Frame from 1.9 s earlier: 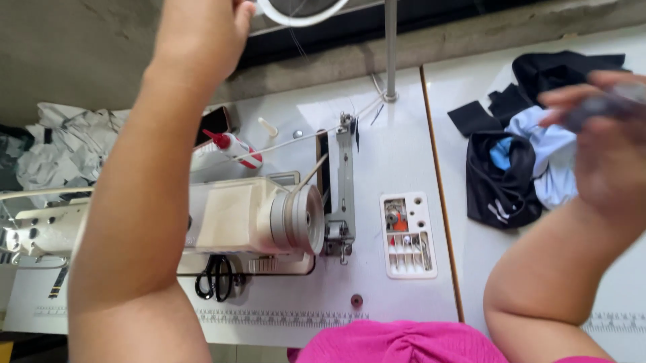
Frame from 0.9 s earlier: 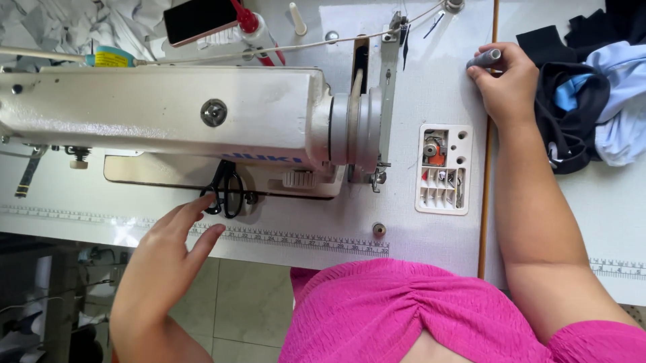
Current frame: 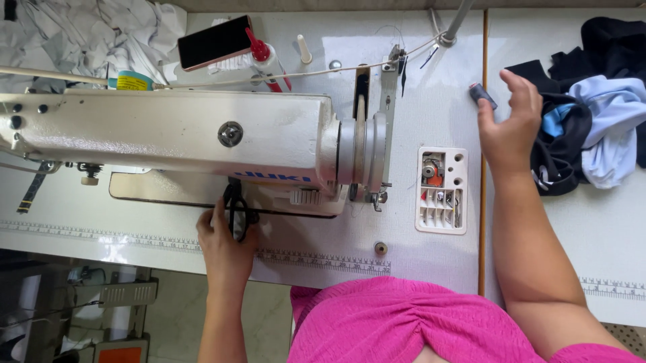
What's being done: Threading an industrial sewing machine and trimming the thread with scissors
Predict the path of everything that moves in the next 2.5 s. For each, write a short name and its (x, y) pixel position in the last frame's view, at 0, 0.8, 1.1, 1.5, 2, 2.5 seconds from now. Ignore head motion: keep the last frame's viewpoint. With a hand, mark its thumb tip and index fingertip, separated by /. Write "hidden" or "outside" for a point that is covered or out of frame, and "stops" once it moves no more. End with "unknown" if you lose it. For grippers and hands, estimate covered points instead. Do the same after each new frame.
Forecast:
black tailor scissors: (236, 202) (156, 256) (151, 301) (513, 166) (618, 130) (626, 154)
left hand: (252, 229)/(219, 200) (182, 282)/(207, 269) (261, 291)/(291, 285) (459, 266)/(458, 253) outside outside
right hand: (486, 101)/(501, 73) (606, 117)/(627, 105) (511, 275)/(477, 267) (534, 289)/(492, 236) (553, 221)/(545, 176) (568, 225)/(561, 178)

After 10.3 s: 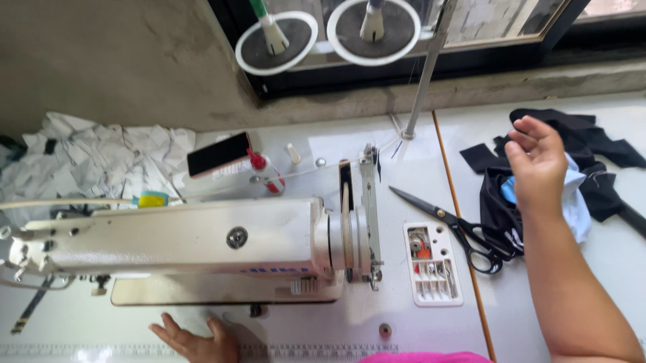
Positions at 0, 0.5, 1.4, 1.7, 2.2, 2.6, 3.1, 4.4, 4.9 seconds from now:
left hand: (206, 323)/(165, 317) (270, 340)/(232, 333) (372, 297)/(367, 280) (369, 299)/(368, 295) (393, 326)/(396, 318) (391, 320)/(396, 296) (410, 327)/(415, 321) outside outside
right hand: (512, 144)/(526, 121) (428, 279)/(421, 271) (377, 254)/(378, 255) (387, 259)/(388, 261) (406, 262)/(406, 268) (426, 321)/(418, 322) (432, 356)/(414, 362) (390, 259)/(378, 261) (424, 334)/(407, 342)

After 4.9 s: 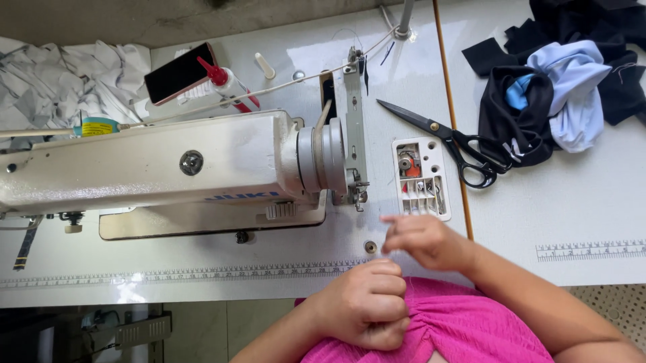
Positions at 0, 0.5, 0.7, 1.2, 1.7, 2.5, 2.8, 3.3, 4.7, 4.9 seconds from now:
left hand: (411, 319)/(390, 318) (407, 231)/(410, 230) (399, 245)/(388, 251) (405, 264)/(396, 269) (426, 285)/(408, 287) (241, 280)/(260, 269) (380, 251)/(384, 249) (354, 241)/(360, 243) (355, 233)/(361, 237) (353, 233)/(360, 238)
right hand: (401, 243)/(384, 252) (446, 298)/(448, 319) (456, 275)/(454, 294) (384, 180)/(368, 187) (426, 245)/(415, 258) (548, 302)/(516, 304) (472, 66)/(458, 63) outside outside/(414, 1) outside

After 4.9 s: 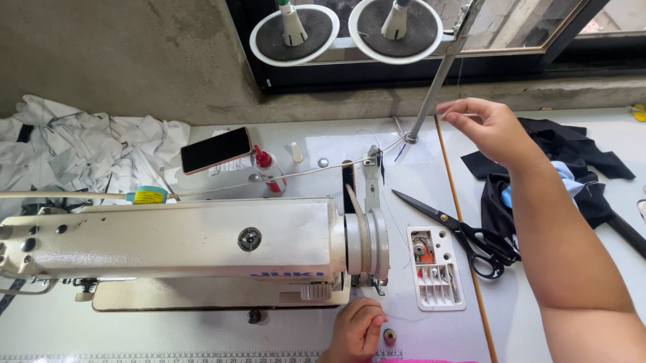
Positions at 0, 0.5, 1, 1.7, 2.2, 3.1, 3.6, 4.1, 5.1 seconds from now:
small metal bobbin: (390, 337) (390, 337) (390, 337) (390, 337) hidden hidden hidden hidden (416, 313)
left hand: (379, 315)/(383, 320) (377, 314)/(381, 318) (378, 308)/(380, 319) (372, 313)/(378, 320) (412, 326)/(406, 329) (420, 320)/(423, 325) (418, 297)/(428, 278) (397, 329)/(396, 315) (409, 310)/(417, 305)
right hand: (447, 116)/(444, 120) (482, 96)/(475, 94) (621, 47)/(616, 49) (496, 210)/(474, 196) (426, 329)/(414, 319) (427, 314)/(420, 309) (525, 270)/(526, 273) (575, 311)/(580, 309) (448, 303)/(441, 299)

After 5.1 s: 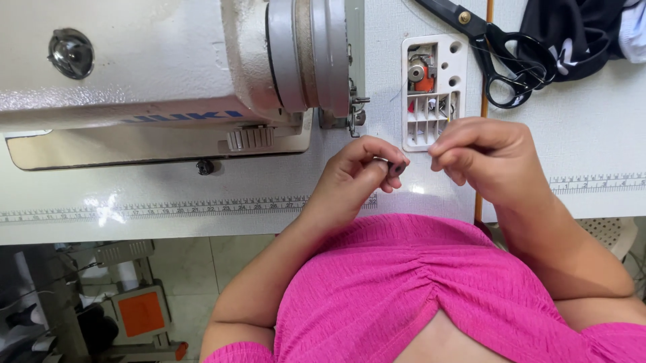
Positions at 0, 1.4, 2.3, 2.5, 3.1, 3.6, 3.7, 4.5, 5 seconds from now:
small metal bobbin: (396, 168) (379, 159) (396, 164) (397, 164) (402, 166) (402, 164) (402, 163) (411, 160) (414, 164)
left hand: (387, 165)/(399, 159) (389, 156)/(384, 157) (388, 163)/(403, 152) (399, 176)/(404, 157) (402, 177)/(398, 158) (402, 176)/(408, 155) (401, 175)/(401, 153) (400, 177)/(399, 151) (397, 173)/(395, 173)
right hand: (441, 157)/(433, 151) (421, 150)/(420, 147) (416, 165)/(405, 160) (409, 160)/(403, 154) (413, 154)/(412, 147) (414, 158)/(416, 151) (414, 161)/(414, 153) (422, 153)/(423, 155) (426, 158)/(427, 158)

